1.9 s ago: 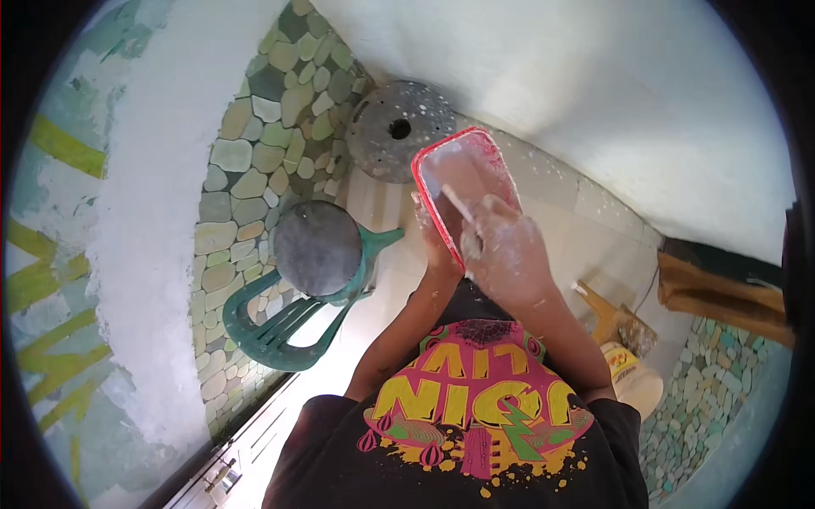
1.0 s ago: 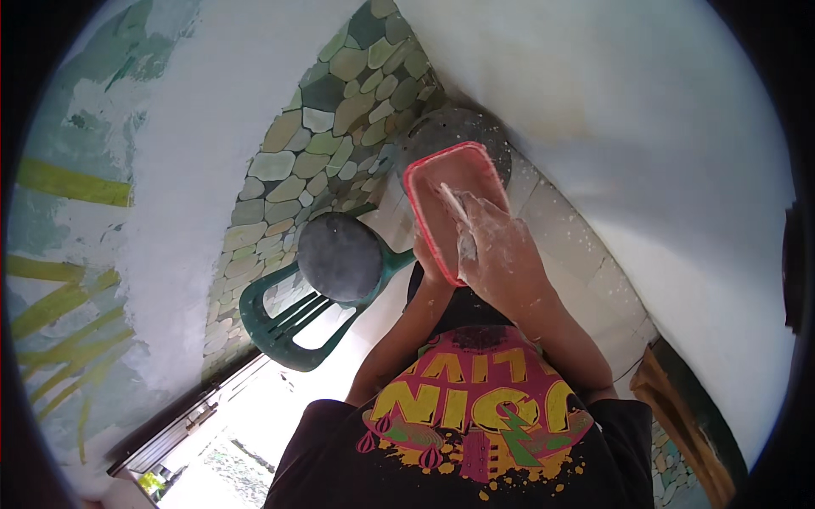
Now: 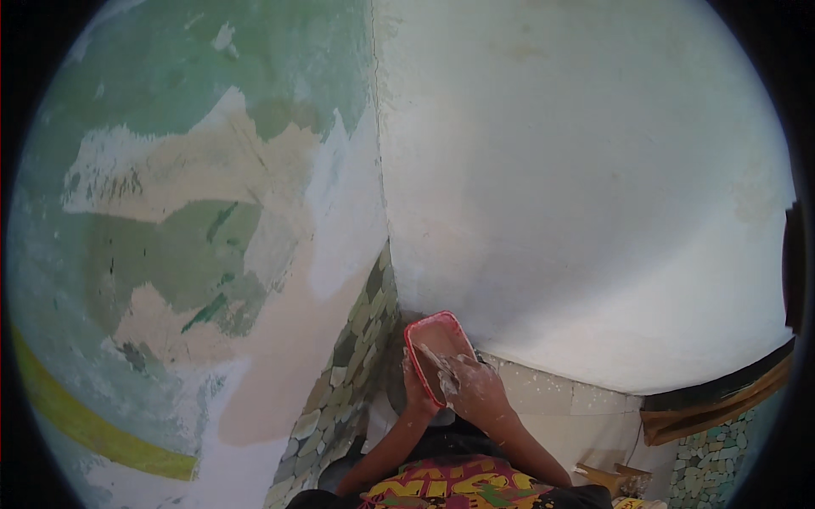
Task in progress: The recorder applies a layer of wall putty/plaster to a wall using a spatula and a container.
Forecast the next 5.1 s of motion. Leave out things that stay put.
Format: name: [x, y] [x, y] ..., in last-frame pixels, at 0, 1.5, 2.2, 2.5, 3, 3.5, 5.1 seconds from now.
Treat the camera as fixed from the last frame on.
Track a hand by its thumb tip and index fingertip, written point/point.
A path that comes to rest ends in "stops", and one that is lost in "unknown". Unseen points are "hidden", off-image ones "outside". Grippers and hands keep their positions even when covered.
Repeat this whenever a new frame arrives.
red plastic putty container: [441, 355] [488, 223] [498, 166] [497, 150] [486, 142] [491, 147] [454, 133]
putty-covered flat spatula: [441, 365] [536, 176] [580, 103] [572, 99] [554, 118] [566, 128] [547, 119]
left hand: [404, 354]/[430, 341] [441, 200]/[483, 195] [450, 146]/[485, 145] [450, 128]/[492, 135] [441, 116]/[479, 126] [439, 115]/[476, 124] [387, 114]/[429, 113]
right hand: [445, 380]/[443, 360] [568, 173]/[558, 172] [593, 112]/[591, 109] [563, 104]/[569, 93] [553, 135]/[555, 120] [563, 135]/[561, 139] [546, 148]/[556, 125]

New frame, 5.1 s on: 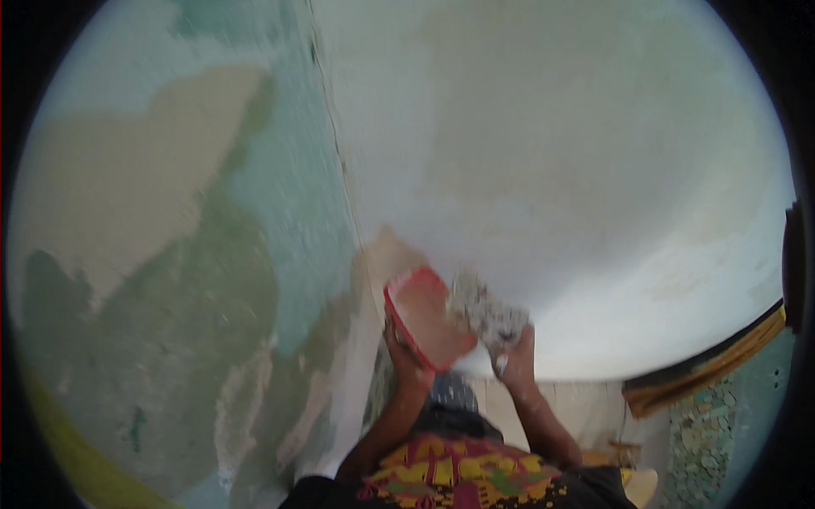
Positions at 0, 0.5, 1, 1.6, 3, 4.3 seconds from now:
putty-covered flat spatula: [484, 312] [485, 295] [461, 70] [496, 26] [455, 19] [539, 42]
left hand: [386, 318]/[409, 298] [389, 318]/[406, 299] [396, 313]/[412, 297] [395, 316]/[413, 301] [404, 318]/[425, 305] [401, 318]/[423, 303]
right hand: [482, 338]/[490, 314] [491, 317]/[492, 299] [480, 104]/[478, 61] [516, 69]/[501, 19] [480, 47]/[470, 34] [546, 77]/[536, 35]

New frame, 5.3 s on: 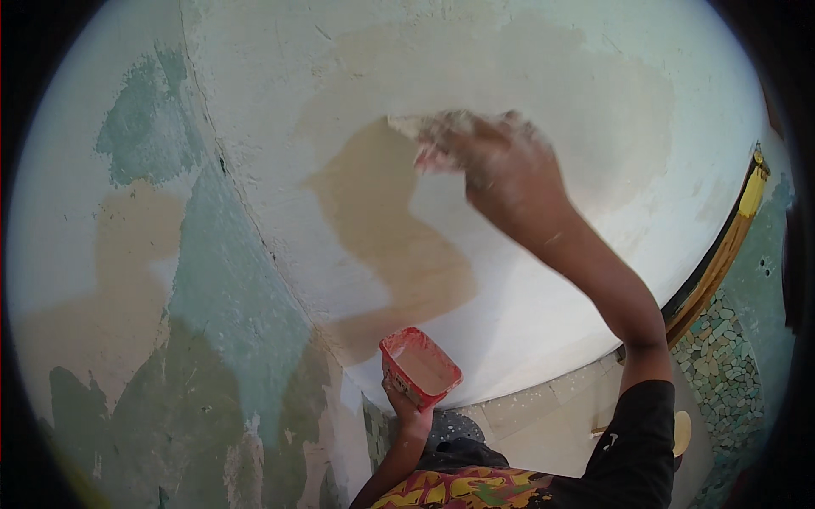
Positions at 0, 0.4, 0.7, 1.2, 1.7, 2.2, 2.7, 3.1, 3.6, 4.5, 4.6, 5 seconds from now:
putty-covered flat spatula: [446, 136] [446, 107] [476, 41] [431, 82] [330, 123] [327, 132] [323, 182] [432, 124] [295, 61] [300, 174] [298, 190] [313, 171]
right hand: [479, 147]/[441, 118] [479, 128]/[441, 102] [509, 78]/[467, 40] [446, 118]/[416, 85] [325, 157]/[313, 132] [323, 164]/[313, 136] [323, 213]/[312, 188] [439, 177]/[429, 150] [337, 66]/[294, 34] [303, 184]/[288, 155] [298, 204]/[286, 174] [327, 197]/[312, 175]

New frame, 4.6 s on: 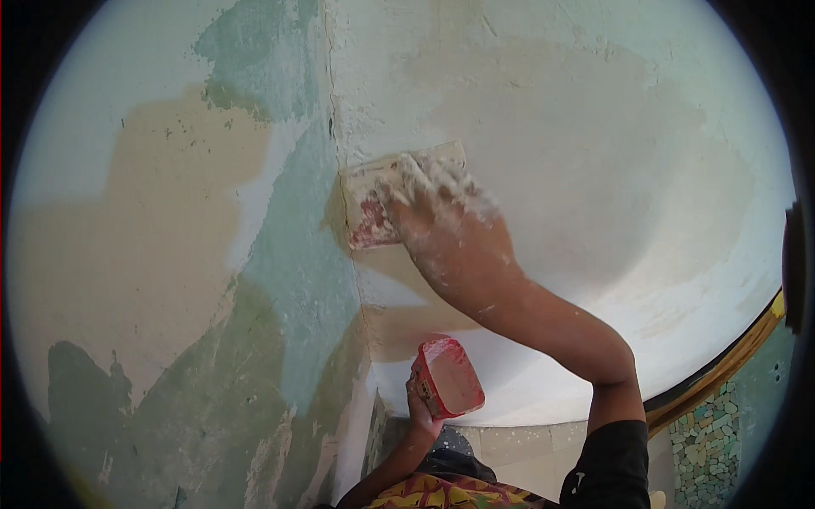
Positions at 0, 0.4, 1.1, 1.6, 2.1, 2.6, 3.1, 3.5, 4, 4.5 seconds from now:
red plastic putty container: [448, 379] [446, 378] [449, 377] [439, 379] [433, 392] [432, 377] [431, 369] [431, 381] [440, 368] [438, 371]
putty-covered flat spatula: [401, 195] [416, 179] [433, 130] [518, 298] [483, 388] [444, 383] [481, 360] [512, 331] [462, 136] [461, 161]
left hand: [413, 375]/[430, 361] [412, 375]/[431, 361] [416, 371]/[436, 357] [405, 368]/[437, 349] [382, 377]/[416, 359] [386, 368]/[415, 353] [385, 364]/[407, 349] [404, 374]/[428, 357] stops
right hand: [397, 207]/[393, 176] [424, 207]/[414, 182] [435, 169]/[423, 144] [515, 332]/[517, 308] [489, 409]/[486, 384] [452, 394]/[445, 369] [488, 371]/[484, 362] [512, 361]/[518, 316] [484, 168]/[472, 134] [456, 186]/[466, 155]

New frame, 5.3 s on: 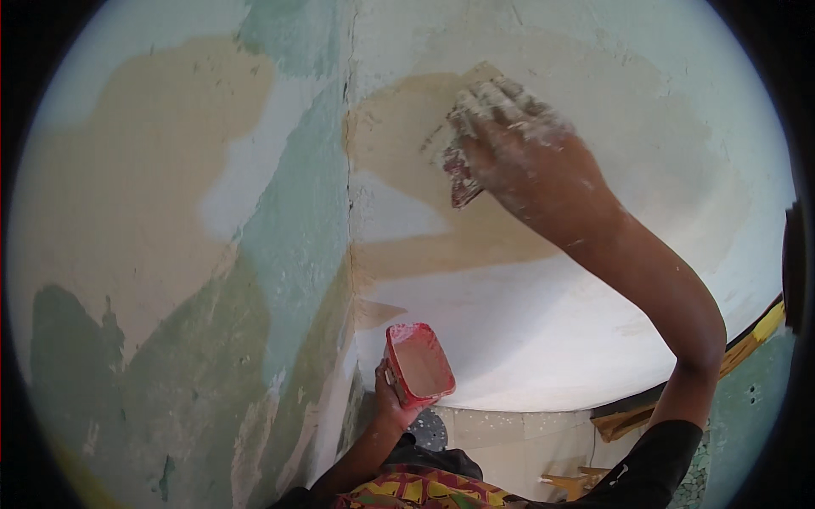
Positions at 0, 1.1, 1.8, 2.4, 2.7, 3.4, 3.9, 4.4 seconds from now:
putty-covered flat spatula: [474, 130] [474, 116] [501, 41] [502, 64] [486, 67] [482, 158] [485, 165] [435, 164]
right hand: [468, 164]/[480, 144] [472, 150]/[476, 116] [506, 96]/[478, 44] [500, 100]/[479, 67] [498, 111]/[476, 65] [477, 192]/[473, 161] [486, 192]/[478, 160] [443, 194]/[429, 157]

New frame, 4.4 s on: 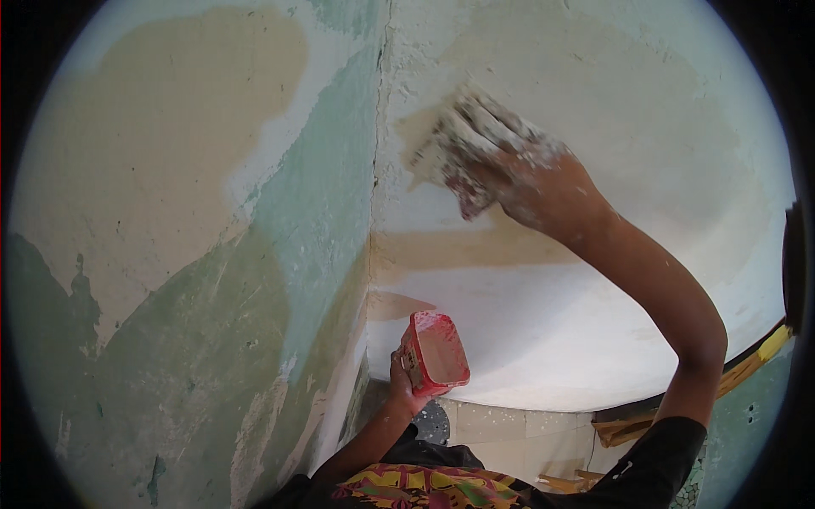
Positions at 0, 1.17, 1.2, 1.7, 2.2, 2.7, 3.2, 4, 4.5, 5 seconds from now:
putty-covered flat spatula: [467, 150] [449, 147] [453, 122] [508, 96] [480, 146] [443, 146] [453, 168] [441, 185] [434, 172] [464, 175]
right hand: [474, 183]/[462, 142] [448, 196]/[434, 169] [445, 177]/[440, 151] [529, 138]/[501, 95] [471, 190]/[474, 160] [433, 209]/[435, 173] [458, 215]/[443, 176] [441, 221]/[435, 191] [454, 208]/[437, 181] [482, 198]/[461, 178]

